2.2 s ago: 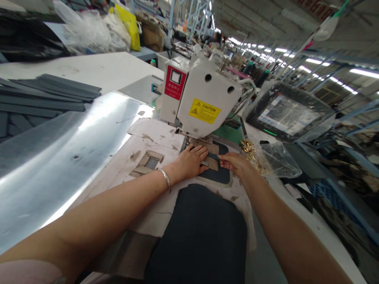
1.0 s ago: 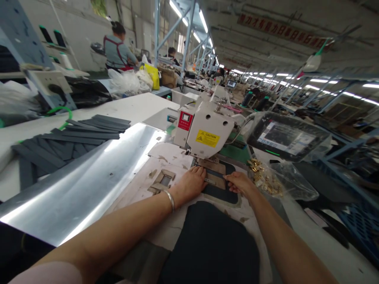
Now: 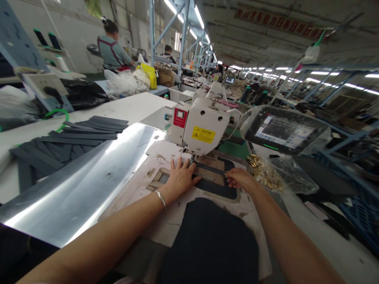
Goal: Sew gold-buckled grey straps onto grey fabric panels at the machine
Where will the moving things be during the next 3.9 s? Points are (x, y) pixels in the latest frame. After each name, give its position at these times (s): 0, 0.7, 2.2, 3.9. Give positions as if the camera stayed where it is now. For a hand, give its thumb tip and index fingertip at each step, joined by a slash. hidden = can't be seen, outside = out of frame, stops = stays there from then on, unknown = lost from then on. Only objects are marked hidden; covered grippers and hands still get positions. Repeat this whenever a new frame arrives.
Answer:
grey fabric panel: (216, 176) (202, 172) (215, 175) hidden
grey fabric panel: (213, 246) (213, 246) (213, 246) (209, 263)
grey fabric strap: (211, 169) (197, 165) (211, 167) hidden
gold metal buckle: (227, 178) (212, 171) (227, 173) hidden
left hand: (200, 178)/(196, 166) (186, 171)/(182, 162) (196, 177)/(196, 166) (210, 218)/(211, 217)
right hand: (226, 174)/(228, 176) (213, 170)/(213, 172) (225, 172)/(228, 173) (272, 255)/(272, 231)

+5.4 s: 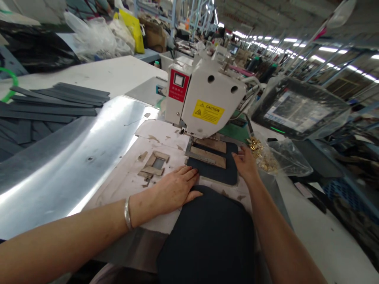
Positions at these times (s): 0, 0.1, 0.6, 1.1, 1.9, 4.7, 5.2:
grey fabric strap: hidden hidden hidden hidden hidden (124, 118) (203, 159)
left hand: (204, 195)/(202, 177) (203, 196)/(203, 178) (205, 195)/(205, 176) (205, 193)/(205, 174) (203, 192)/(203, 176) (123, 119)/(126, 124) (205, 160)/(204, 163)
right hand: (232, 153)/(238, 146) (237, 160)/(240, 150) (227, 193)/(224, 176) (224, 193)/(219, 179) (253, 151)/(248, 149) (231, 163)/(220, 161) (224, 167)/(223, 168)

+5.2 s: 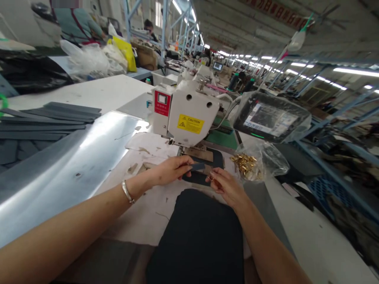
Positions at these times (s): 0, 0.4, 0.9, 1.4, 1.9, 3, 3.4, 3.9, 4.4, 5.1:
grey fabric strap: (191, 166) (185, 171) (201, 171) (188, 178) (205, 169) (206, 163) stops
left hand: (192, 168)/(192, 171) (199, 172)/(200, 173) (202, 171)/(199, 176) (203, 166)/(202, 175) (201, 170)/(207, 169) (208, 175)/(208, 159) (206, 174)/(203, 158) stops
right hand: (210, 173)/(211, 174) (210, 174)/(209, 173) (209, 172)/(206, 173) (211, 171)/(208, 174) (211, 173)/(210, 174) (211, 161)/(217, 167) (207, 159)/(213, 164) (208, 163)/(217, 167) (214, 161)/(216, 162) (213, 163)/(216, 161)

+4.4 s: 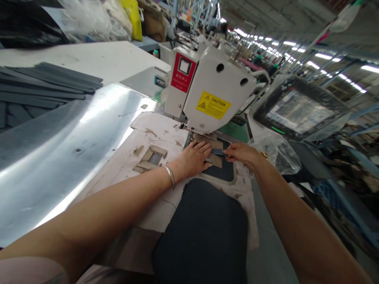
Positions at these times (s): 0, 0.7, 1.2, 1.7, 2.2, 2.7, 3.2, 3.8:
grey fabric panel: (213, 158) (213, 158) (213, 158) (213, 158) (213, 158) (199, 154) (180, 146) (199, 151)
grey fabric strap: (215, 151) (215, 152) (213, 152) (209, 150) (208, 150) (194, 145) (176, 137) (195, 142)
gold metal buckle: hidden hidden (224, 161) (224, 161) (225, 158) (210, 154) (194, 146) (211, 150)
left hand: (211, 164)/(213, 149) (211, 163)/(213, 149) (215, 166)/(218, 155) (202, 163)/(201, 151) (198, 158)/(191, 147) (183, 152)/(176, 142) (166, 144)/(160, 133) (182, 152)/(178, 140)
right hand: (223, 152)/(227, 153) (222, 153)/(227, 152) (220, 154)/(224, 156) (221, 154)/(225, 157) (223, 156)/(225, 157) (210, 152)/(211, 153) (195, 144)/(195, 146) (211, 148)/(212, 150)

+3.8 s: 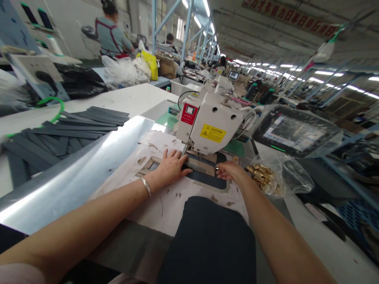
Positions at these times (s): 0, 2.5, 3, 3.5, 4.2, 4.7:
grey fabric panel: (211, 245) (264, 214) hidden hidden (217, 176) (217, 176)
left hand: (191, 170)/(187, 159) (221, 215)/(224, 208) (214, 222)/(209, 191) (213, 217)/(204, 187) (215, 211)/(210, 190) (214, 209)/(208, 192)
right hand: (217, 166)/(218, 168) (285, 199)/(286, 196) unknown

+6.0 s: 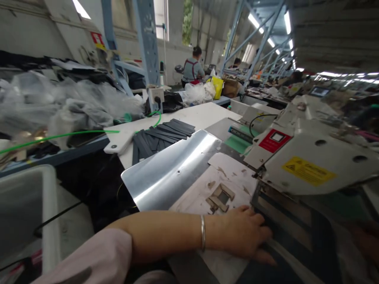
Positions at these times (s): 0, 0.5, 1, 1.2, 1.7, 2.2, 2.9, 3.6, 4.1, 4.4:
grey fabric strap: hidden (174, 139) (212, 146) (268, 204) (258, 218) (300, 221) (295, 216) (298, 216) stops
gold metal buckle: hidden (346, 267) (321, 247) (325, 254) (314, 257) hidden hidden hidden hidden hidden
left hand: (279, 266)/(263, 235) (176, 139)/(173, 143) (209, 148)/(210, 147) (259, 203)/(262, 201) (302, 243)/(302, 240) (302, 246)/(306, 220) (296, 234)/(294, 212) (293, 232)/(294, 211) stops

